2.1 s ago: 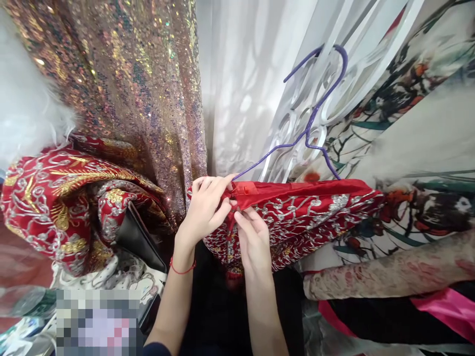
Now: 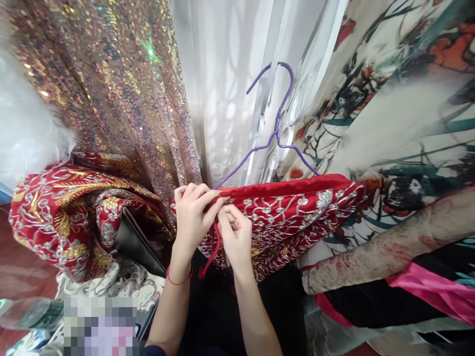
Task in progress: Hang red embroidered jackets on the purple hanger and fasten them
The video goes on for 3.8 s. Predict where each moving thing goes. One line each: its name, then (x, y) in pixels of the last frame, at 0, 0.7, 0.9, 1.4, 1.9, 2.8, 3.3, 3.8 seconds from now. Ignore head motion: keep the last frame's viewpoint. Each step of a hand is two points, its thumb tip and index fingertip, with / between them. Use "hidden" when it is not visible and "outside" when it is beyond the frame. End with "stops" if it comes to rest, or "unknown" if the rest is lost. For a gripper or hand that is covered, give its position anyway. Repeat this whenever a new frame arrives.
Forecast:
red embroidered skirt: (271, 220) (264, 214) (263, 215) (256, 217) (250, 221) (259, 260) (249, 269) (255, 328)
left hand: (222, 197)/(222, 199) (226, 190)/(225, 190) (225, 192)/(223, 192) (214, 195)/(218, 186) (194, 179)/(192, 175) (201, 210)/(198, 211) (205, 241)/(210, 233) (209, 354)/(226, 274)
right hand: (219, 209)/(216, 221) (228, 240)/(226, 246) unknown

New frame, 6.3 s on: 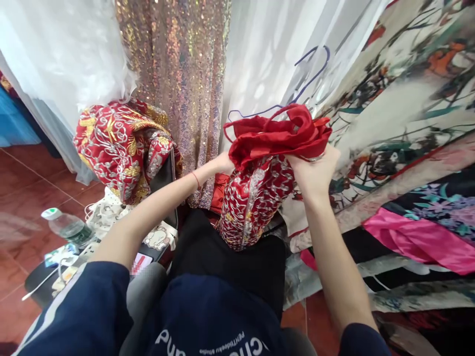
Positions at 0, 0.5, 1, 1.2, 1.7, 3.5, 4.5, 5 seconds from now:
red embroidered skirt: (263, 173) (184, 115) (79, 146) (124, 160) (129, 160) (251, 170) (223, 180) (223, 184)
left hand: (245, 161)/(240, 159) (153, 50)/(159, 52) unknown
right hand: (281, 147)/(290, 149) (191, 84)/(179, 68) (90, 200)/(86, 198) (122, 207)/(126, 206) (131, 205)/(131, 204) (274, 146)/(268, 144) (223, 205)/(227, 191) (239, 223)/(235, 202)

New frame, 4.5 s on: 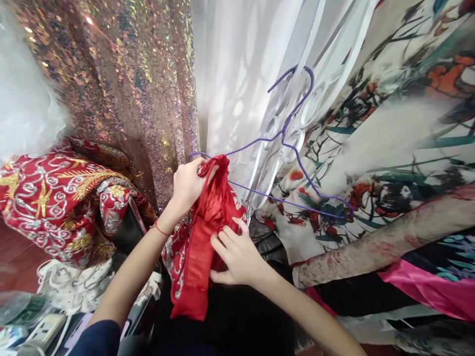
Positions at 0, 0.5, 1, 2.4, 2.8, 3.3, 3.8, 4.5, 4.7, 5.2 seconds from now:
red embroidered skirt: (204, 232) (207, 228) (206, 231) (249, 231) (253, 232) (245, 225) (240, 235) (245, 235) stops
purple wire hanger: (281, 140) (281, 140) (281, 140) (281, 140) (281, 140) (281, 140) (264, 137) (280, 143) (283, 143) (279, 144)
left hand: (215, 168)/(209, 172) (193, 165)/(186, 173) (184, 161)/(181, 167) (209, 156)/(204, 168) (199, 152)/(197, 164) (189, 142)/(190, 157) unknown
right hand: (206, 270)/(211, 244) (232, 272)/(225, 244) (243, 282)/(240, 286) (351, 228)/(338, 227) (361, 225)/(345, 222) (329, 191)/(320, 198) (279, 195)/(276, 193) (303, 199)/(319, 214) (310, 200)/(328, 214) (311, 200)/(323, 213)

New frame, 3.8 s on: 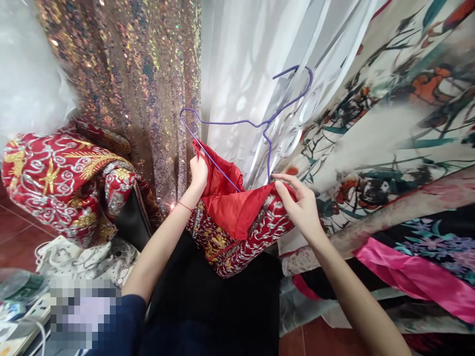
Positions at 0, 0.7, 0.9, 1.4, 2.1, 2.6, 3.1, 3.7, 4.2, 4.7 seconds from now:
red embroidered skirt: (236, 220) (241, 221) (243, 218) (244, 219) (252, 216) (260, 216) (253, 213) (258, 211) (260, 206) (265, 203)
purple wire hanger: (263, 131) (278, 138) (281, 138) (278, 138) (283, 135) stops
right hand: (275, 184)/(272, 183) (295, 188)/(308, 203) (301, 190)/(316, 203) (302, 190)/(312, 202) (288, 208)/(276, 190) (238, 180)/(231, 180) (220, 170)/(218, 162) (223, 150)/(221, 153) (217, 152)/(220, 160) (219, 153)/(221, 160)

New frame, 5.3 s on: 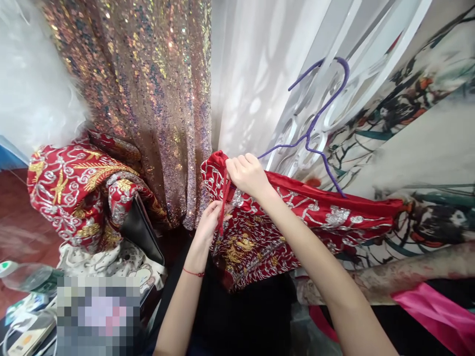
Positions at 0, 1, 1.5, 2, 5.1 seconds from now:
red embroidered skirt: (278, 222) (286, 221) (277, 220) (277, 221) (272, 214)
left hand: (227, 203)/(223, 208) (229, 204)/(224, 208) (213, 185)/(219, 200) (224, 160)/(226, 167) unknown
right hand: (224, 165)/(228, 170) (227, 164)/(228, 170) (223, 167)/(224, 163) (231, 210)/(229, 210) (228, 187)/(222, 191)

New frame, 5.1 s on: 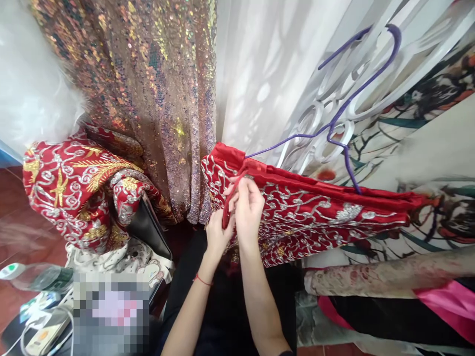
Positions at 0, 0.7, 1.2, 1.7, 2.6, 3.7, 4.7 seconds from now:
red embroidered skirt: (293, 213) (283, 210) (277, 203) (274, 204) (291, 204) (302, 208) (298, 207)
right hand: (243, 184)/(235, 188) (408, 200)/(403, 200) (398, 178)/(395, 183) (386, 182)/(369, 181) (433, 186)/(415, 200) (240, 193)/(241, 184) (228, 231)/(220, 234)

